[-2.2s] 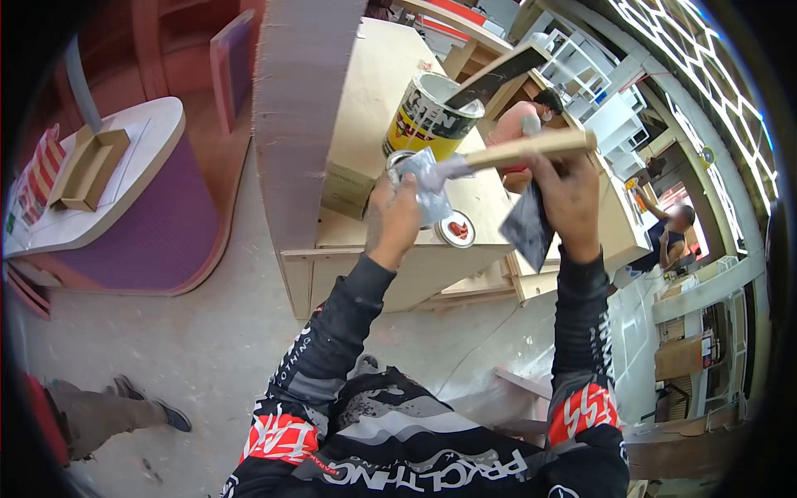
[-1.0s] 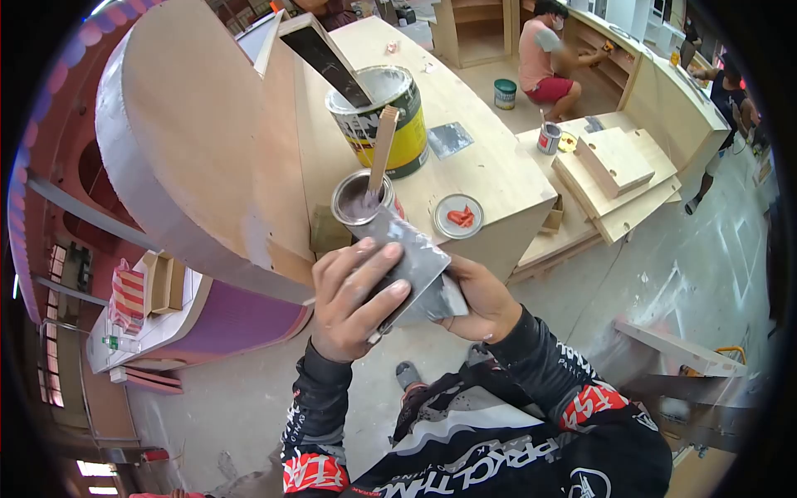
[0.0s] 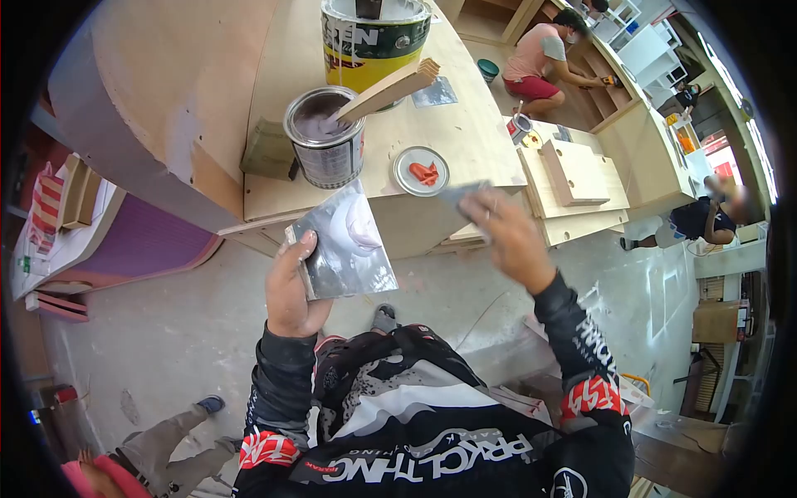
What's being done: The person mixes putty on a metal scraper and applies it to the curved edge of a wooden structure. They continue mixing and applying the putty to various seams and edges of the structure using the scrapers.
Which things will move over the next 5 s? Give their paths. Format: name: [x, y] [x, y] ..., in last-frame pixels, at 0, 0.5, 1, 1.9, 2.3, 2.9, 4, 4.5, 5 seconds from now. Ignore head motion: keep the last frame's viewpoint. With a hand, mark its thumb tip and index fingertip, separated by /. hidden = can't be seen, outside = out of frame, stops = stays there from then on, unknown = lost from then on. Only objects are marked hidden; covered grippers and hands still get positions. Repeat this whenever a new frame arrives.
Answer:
square metal putty scraper: [345, 244] [376, 253] [398, 251] [440, 282] [368, 293] [370, 277] [358, 288] [338, 300] [347, 297]
square metal putty scraper: [467, 202] [474, 179] [449, 227] [465, 317] [415, 304] [425, 269] [433, 295] [378, 297] [396, 296]
left hand: [309, 235]/[327, 217] [350, 247]/[364, 237] [381, 234]/[396, 230] [411, 319]/[439, 293] [357, 272]/[378, 260] [345, 259]/[360, 246] [333, 281]/[350, 268] [315, 285]/[335, 275] [318, 283]/[338, 276]
right hand: [488, 226]/[469, 203] [500, 193]/[471, 173] [484, 259]/[455, 239] [472, 298]/[447, 273] [452, 328]/[435, 329] [465, 308]/[417, 297] [453, 316]/[450, 273] [426, 316]/[393, 310] [416, 326]/[385, 304]

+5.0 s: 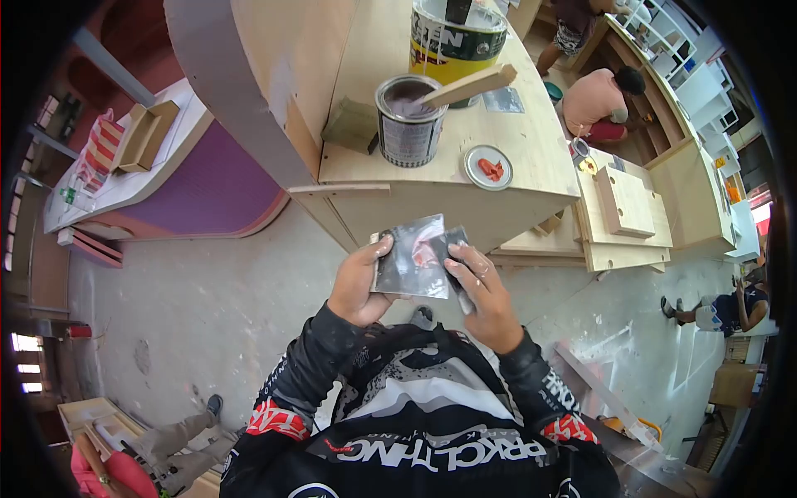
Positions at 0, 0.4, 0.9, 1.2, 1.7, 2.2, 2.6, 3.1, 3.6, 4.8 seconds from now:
square metal putty scraper: [410, 259] [462, 267] [412, 248] [422, 254] [442, 252] [469, 252] [349, 250] [271, 243] [224, 244] [240, 261]
square metal putty scraper: [456, 264] [497, 297] [459, 247] [483, 228] [482, 245] [493, 293] [366, 252] [297, 245] [268, 262] [243, 248]
left hand: [385, 240]/[404, 238] [449, 312]/[471, 288] [394, 234]/[414, 227] [404, 237]/[421, 232] [420, 233]/[441, 231] [450, 304]/[474, 275] [336, 227]/[360, 221] [255, 228]/[277, 220] [207, 229]/[223, 225] [224, 240]/[245, 237]
right hand: [468, 299]/[446, 267] [509, 260]/[481, 244] [481, 284]/[455, 268] [517, 262]/[485, 244] [491, 287]/[472, 258] [500, 271]/[482, 252] [411, 293]/[367, 280] [336, 288]/[277, 271] [287, 286]/[252, 252] [279, 293]/[232, 268]

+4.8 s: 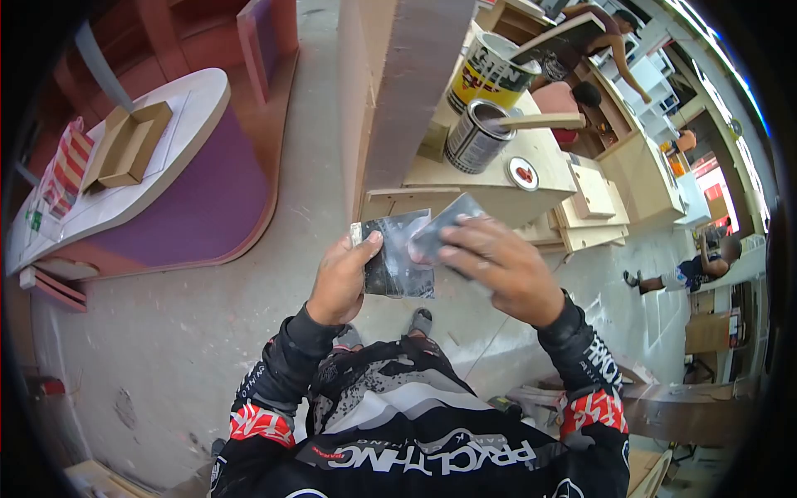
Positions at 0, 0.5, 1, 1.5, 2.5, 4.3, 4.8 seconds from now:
square metal putty scraper: [395, 255] [407, 255] [443, 268] [390, 273] [377, 227] [370, 221] [392, 259]
square metal putty scraper: [448, 233] [448, 255] [480, 303] [444, 285] [449, 278] [455, 267] [457, 260]
left hand: [376, 234]/[392, 231] [383, 235]/[404, 235] [424, 307]/[443, 286] [368, 254]/[385, 253] [363, 246]/[369, 228] [345, 261]/[340, 211] [364, 242]/[384, 235]
right hand: [488, 269]/[450, 251] [461, 289]/[445, 260] [504, 279]/[474, 262] [460, 306]/[437, 284] [465, 287]/[457, 268] [476, 271]/[465, 250] [485, 296]/[473, 276]

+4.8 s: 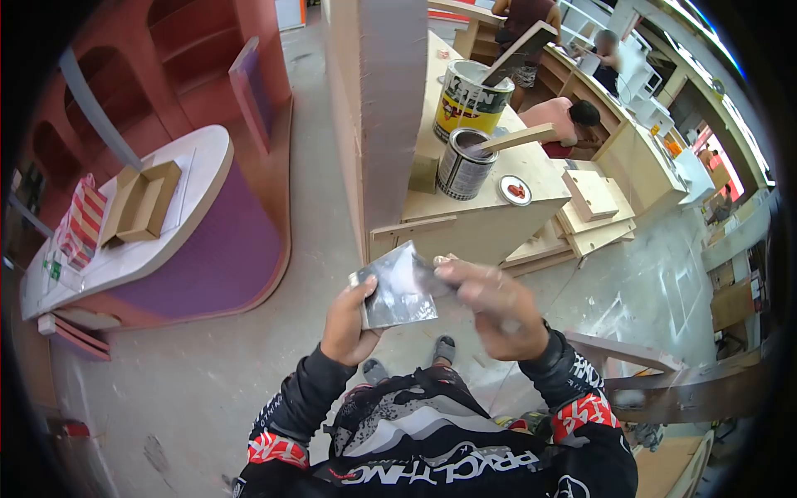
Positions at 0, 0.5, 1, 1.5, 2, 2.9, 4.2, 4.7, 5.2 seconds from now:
square metal putty scraper: [395, 288] [389, 266] [376, 286] [455, 266] [300, 211] [255, 169] [307, 99] outside [270, 71]
square metal putty scraper: [441, 279] [431, 315] [412, 281] [477, 293] outside outside outside outside hidden
left hand: [367, 276]/[385, 268] [353, 309]/[357, 274] [358, 274]/[377, 267] [440, 312]/[460, 290] [252, 228]/[285, 204] [226, 174]/[246, 163] [284, 93]/[306, 87] outside [253, 73]/[263, 69]
right hand: [474, 308]/[452, 290] [452, 306]/[430, 293] [442, 316]/[407, 309] [479, 263]/[452, 259] outside unknown

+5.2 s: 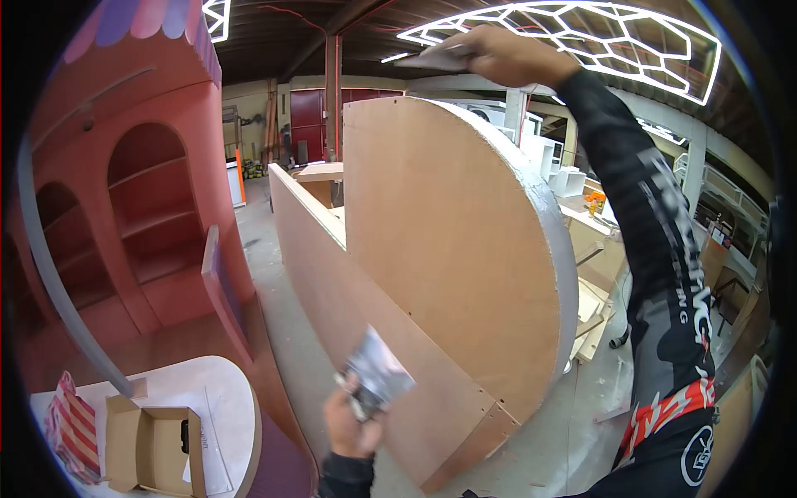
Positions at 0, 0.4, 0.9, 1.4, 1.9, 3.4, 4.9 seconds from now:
square metal putty scraper: [375, 372] [418, 439] [408, 410] [419, 391] [416, 403] [562, 486] [521, 310]
square metal putty scraper: [436, 59] [426, 88] [511, 145] [572, 249] [484, 415] [601, 439] [630, 323]
left hand: [350, 376]/[360, 367] [403, 440]/[408, 435] [389, 409]/[396, 405] [399, 389]/[408, 384] [394, 398]/[425, 385] outside/[571, 490] [495, 343]/[523, 310]
right hand: [476, 61]/[439, 50] [461, 88]/[422, 86] [555, 166]/[502, 135] [604, 280]/[574, 244] [513, 459]/[486, 442] [618, 408]/[599, 410] [635, 344]/[642, 345]

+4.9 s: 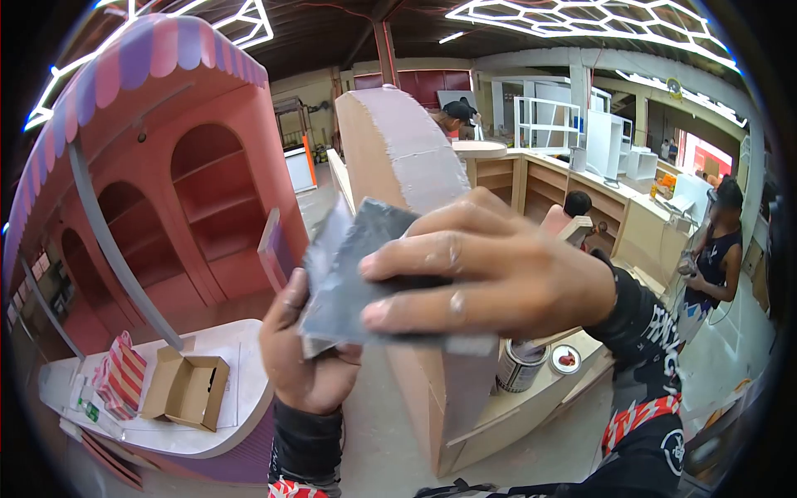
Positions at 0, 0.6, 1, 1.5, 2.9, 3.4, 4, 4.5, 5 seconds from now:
square metal putty scraper: [324, 255] [363, 423] [372, 456] [372, 432] [315, 428] [372, 484] [379, 457] [376, 441] [287, 463]
square metal putty scraper: [380, 276] [393, 71] [376, 78] [415, 91] [580, 226] [405, 96] [446, 138] [471, 174] [513, 345]
left hand: [289, 276]/[322, 255] [345, 430]/[349, 422] [357, 463]/[361, 455] [354, 436]/[359, 430] [308, 459]/[313, 347] [353, 495]/[364, 477] [360, 466]/[370, 453] [356, 448]/[366, 434] [255, 467]/[263, 397]
right hand: [438, 316]/[391, 309] [414, 64]/[390, 68] [401, 72]/[394, 77] [456, 93]/[413, 94] [570, 240]/[578, 198] [414, 116]/[402, 91] [445, 147]/[435, 131] [477, 180]/[465, 159] [533, 378]/[496, 389]

